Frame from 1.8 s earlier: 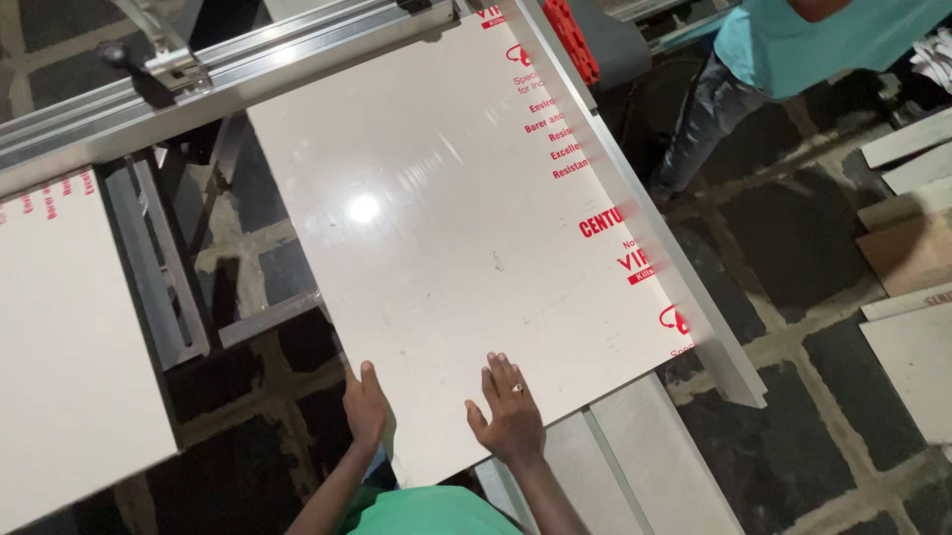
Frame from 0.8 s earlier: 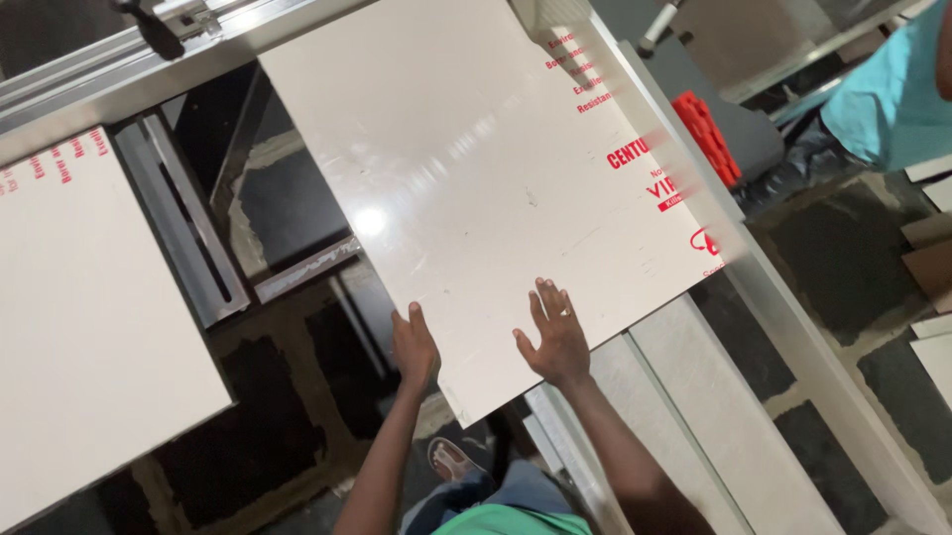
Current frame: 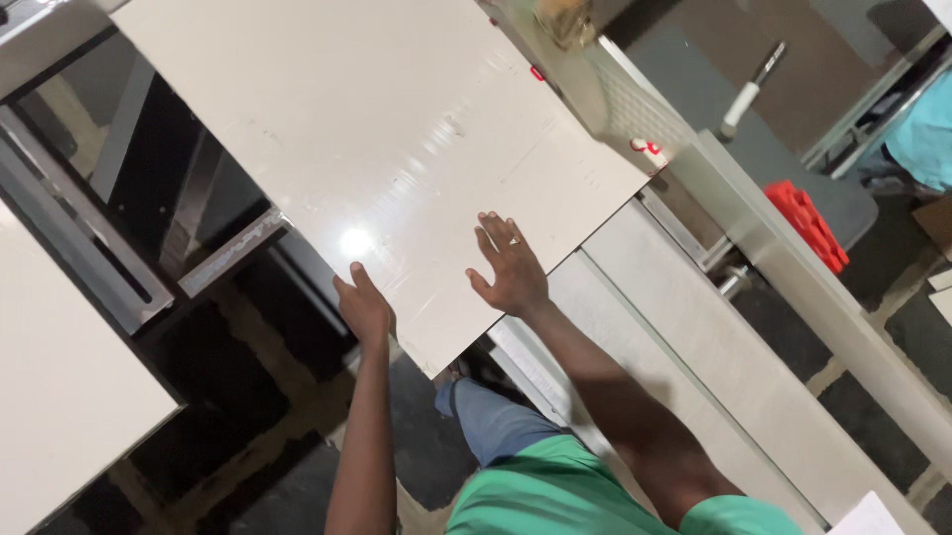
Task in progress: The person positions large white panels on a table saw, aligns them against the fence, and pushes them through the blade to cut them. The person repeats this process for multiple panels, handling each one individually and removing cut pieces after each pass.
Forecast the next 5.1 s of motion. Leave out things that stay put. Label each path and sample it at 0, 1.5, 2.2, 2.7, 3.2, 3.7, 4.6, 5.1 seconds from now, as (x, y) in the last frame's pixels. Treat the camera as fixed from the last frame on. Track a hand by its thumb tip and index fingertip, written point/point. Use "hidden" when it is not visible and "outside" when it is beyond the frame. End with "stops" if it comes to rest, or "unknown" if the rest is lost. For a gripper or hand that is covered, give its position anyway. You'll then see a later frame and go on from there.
white laminated panel: (402, 126) (291, 96) (280, 84) (296, 87) (340, 108) (397, 169) (442, 191) (440, 179)
aluminium sliding saw table: (662, 342) (567, 238) (579, 237) (613, 275) (665, 330) (687, 378) (665, 316) (678, 293)
left hand: (355, 264)/(338, 275) (286, 232)/(288, 256) (288, 226)/(292, 247) (302, 231)/(304, 253) (317, 255)/(320, 270) (391, 299)/(379, 314) (393, 272)/(358, 277) (381, 268)/(345, 263)
right hand: (470, 273)/(479, 231) (496, 191)/(509, 192) (529, 185)/(538, 190) (560, 212)/(569, 216) (598, 267)/(607, 271) (657, 318)/(669, 324) (542, 296)/(549, 273) (538, 299)/(545, 276)

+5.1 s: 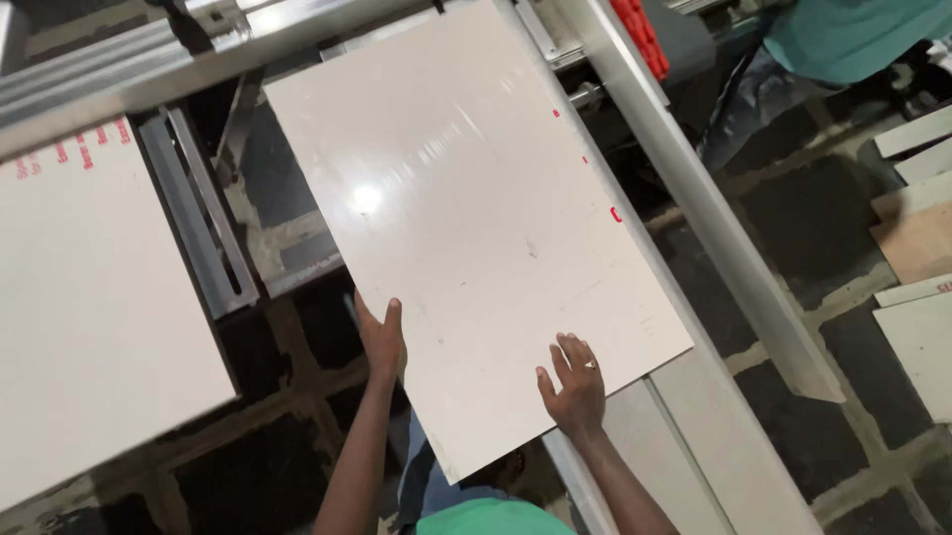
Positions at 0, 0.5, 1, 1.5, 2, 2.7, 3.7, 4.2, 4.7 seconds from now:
white laminated panel: (476, 230) (500, 234) (507, 234) (505, 229) (486, 229) (472, 198) (420, 145) (389, 110) (310, 101)
aluminium sliding saw table: (684, 453) (672, 493) (672, 493) (655, 460) (673, 503) (594, 501) (620, 470) (588, 408) (621, 426)
left hand: (396, 302)/(363, 285) (410, 294)/(361, 276) (417, 284)/(373, 268) (418, 286)/(373, 274) (414, 279)/(370, 262) (398, 240)/(352, 226) (404, 295)/(373, 291) (371, 255)/(354, 269) (310, 260)/(307, 280)
right hand: (541, 374)/(554, 353) (554, 374)/(566, 354) (550, 374)/(564, 352) (508, 391)/(526, 364) (511, 382)/(531, 352) (493, 345)/(507, 319) (466, 300)/(481, 272) (439, 260)/(454, 233) (484, 288)/(504, 279)

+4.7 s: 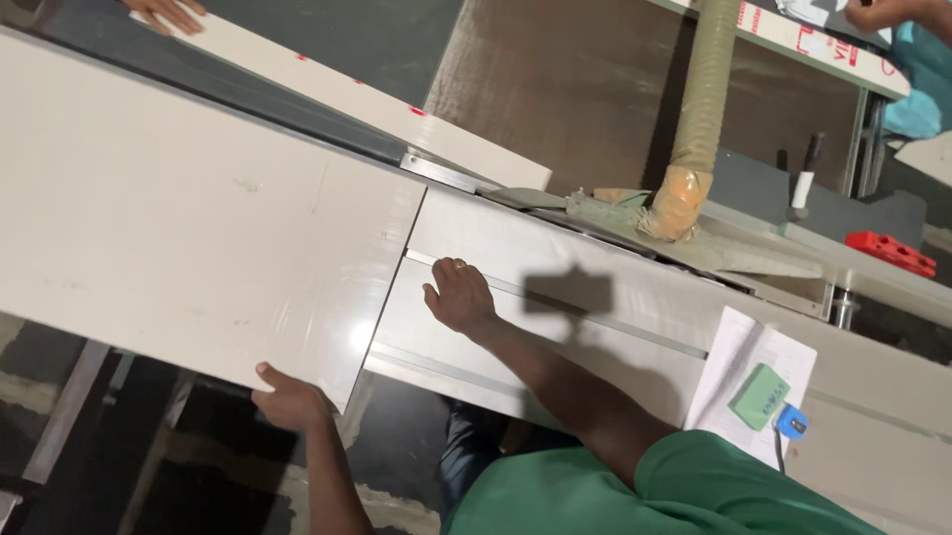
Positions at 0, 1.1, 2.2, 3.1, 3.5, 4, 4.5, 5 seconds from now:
white laminated panel: (171, 230) (183, 244) (311, 247) (318, 239) (340, 232) (373, 266) (372, 233) (377, 223)
aluminium sliding saw table: (573, 312) (598, 317) (676, 380) (682, 360) (692, 337) (690, 315) (643, 362) (622, 371)
left hand: (261, 364)/(275, 384) (268, 379)/(283, 400) (377, 387)/(382, 403) (419, 394)/(411, 396) (381, 325)/(321, 343) (376, 331)/(325, 358) (366, 292)/(312, 304) (367, 290)/(321, 297)
right hand: (427, 288)/(439, 270) (500, 294)/(510, 291) (586, 328)/(594, 327) (607, 326)/(617, 322) (565, 325)/(585, 295) (506, 345)/(497, 312) (494, 327)/(487, 295) (467, 365)/(463, 330)

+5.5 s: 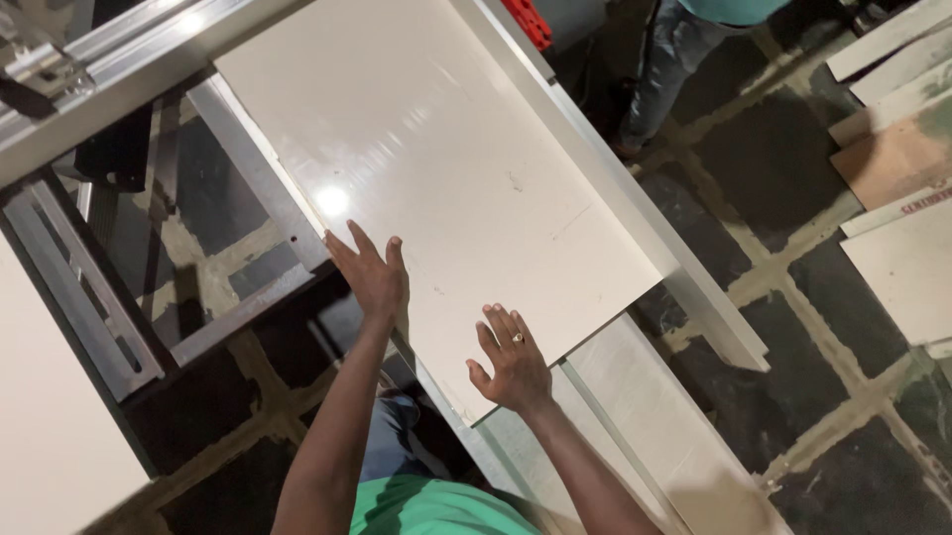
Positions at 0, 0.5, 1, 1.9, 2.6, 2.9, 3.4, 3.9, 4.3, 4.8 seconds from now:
white laminated panel: (439, 186) (429, 170) (419, 164) (390, 142) (350, 117) (326, 85) (273, 101) (257, 66) (246, 59) (303, 107)
aluminium sliding saw table: (625, 438) (613, 422) (617, 431) (627, 400) (581, 326) (564, 295) (540, 296) (549, 293) (559, 306) (592, 346)
left hand: (398, 238)/(347, 224) (391, 218)/(339, 202) (403, 253)/(345, 230) (446, 321)/(413, 294) (397, 266)/(366, 242) (390, 262)/(337, 249) (294, 223)/(280, 236) (295, 226)/(281, 244) (303, 240)/(293, 253) (325, 264)/(322, 265)
right hand: (471, 361)/(481, 326) (469, 340)/(477, 298) (468, 324)/(476, 283) (454, 301)/(463, 262) (405, 248)/(411, 205) (431, 140)/(461, 95) (433, 191)/(462, 150) (450, 224)/(477, 222) (481, 246)/(504, 246) (520, 292)/(543, 287)

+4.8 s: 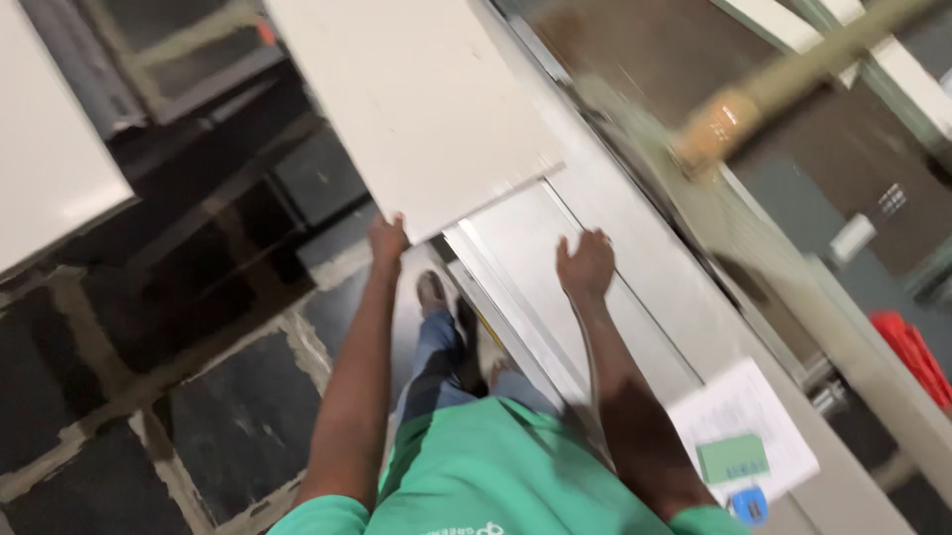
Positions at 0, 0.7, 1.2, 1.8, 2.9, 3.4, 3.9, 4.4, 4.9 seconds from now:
white laminated panel: (409, 82) (434, 151) (447, 160) (476, 157) (538, 167) (535, 157) (504, 129) (506, 110) (513, 117)
aluminium sliding saw table: (625, 290) (644, 343) (680, 382) (679, 376) (671, 378) (642, 361) (613, 318) (608, 317) (612, 335)
left hand: (400, 211)/(396, 216) (404, 249)/(401, 248) (446, 290)/(440, 292) (463, 272)/(425, 247) (513, 196)/(477, 176) (498, 188)/(465, 168) (473, 154)/(439, 136) (472, 140)/(433, 115) (498, 232)/(463, 193)
right hand: (562, 241)/(582, 241) (597, 282)/(614, 283) (619, 332)/(637, 334) (640, 358)/(663, 347) (600, 287)/(616, 263) (526, 307)/(531, 277) (491, 258)/(497, 230) (494, 246)/(500, 213) (496, 237)/(494, 204)

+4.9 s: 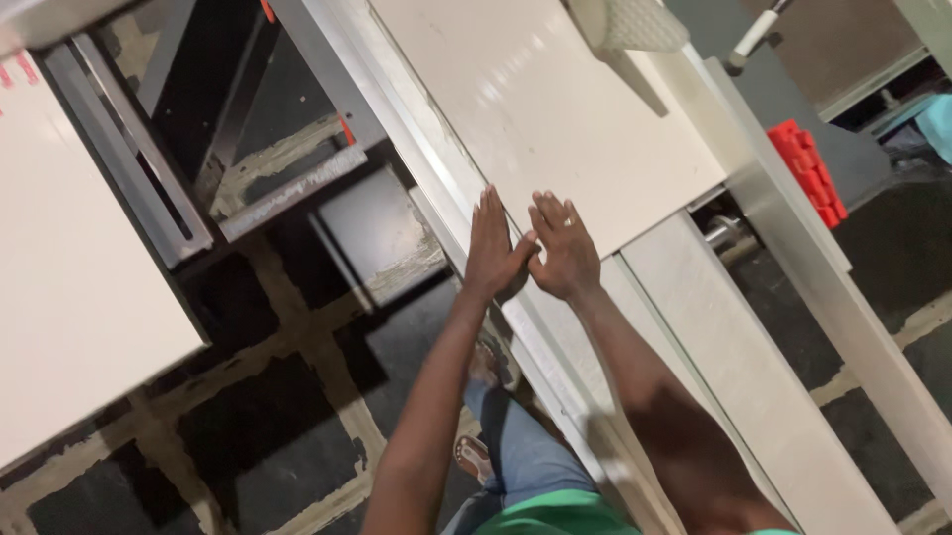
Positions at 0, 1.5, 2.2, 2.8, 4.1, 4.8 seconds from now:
white laminated panel: (550, 89) (473, 55) (452, 57) (699, 268) stops
aluminium sliding saw table: (677, 372) (658, 287) (638, 278) (675, 313) (702, 353) (670, 359)
left hand: (536, 240)/(492, 192) (503, 248)/(491, 248) (494, 246)/(479, 255) (492, 244)/(491, 238) (515, 271)/(511, 280) (495, 310)/(487, 313)
right hand: (534, 250)/(532, 209) (451, 179)/(451, 134) (458, 191)/(444, 160) (588, 316)/(597, 286) (710, 443)/(741, 435) (702, 454)/(730, 443)

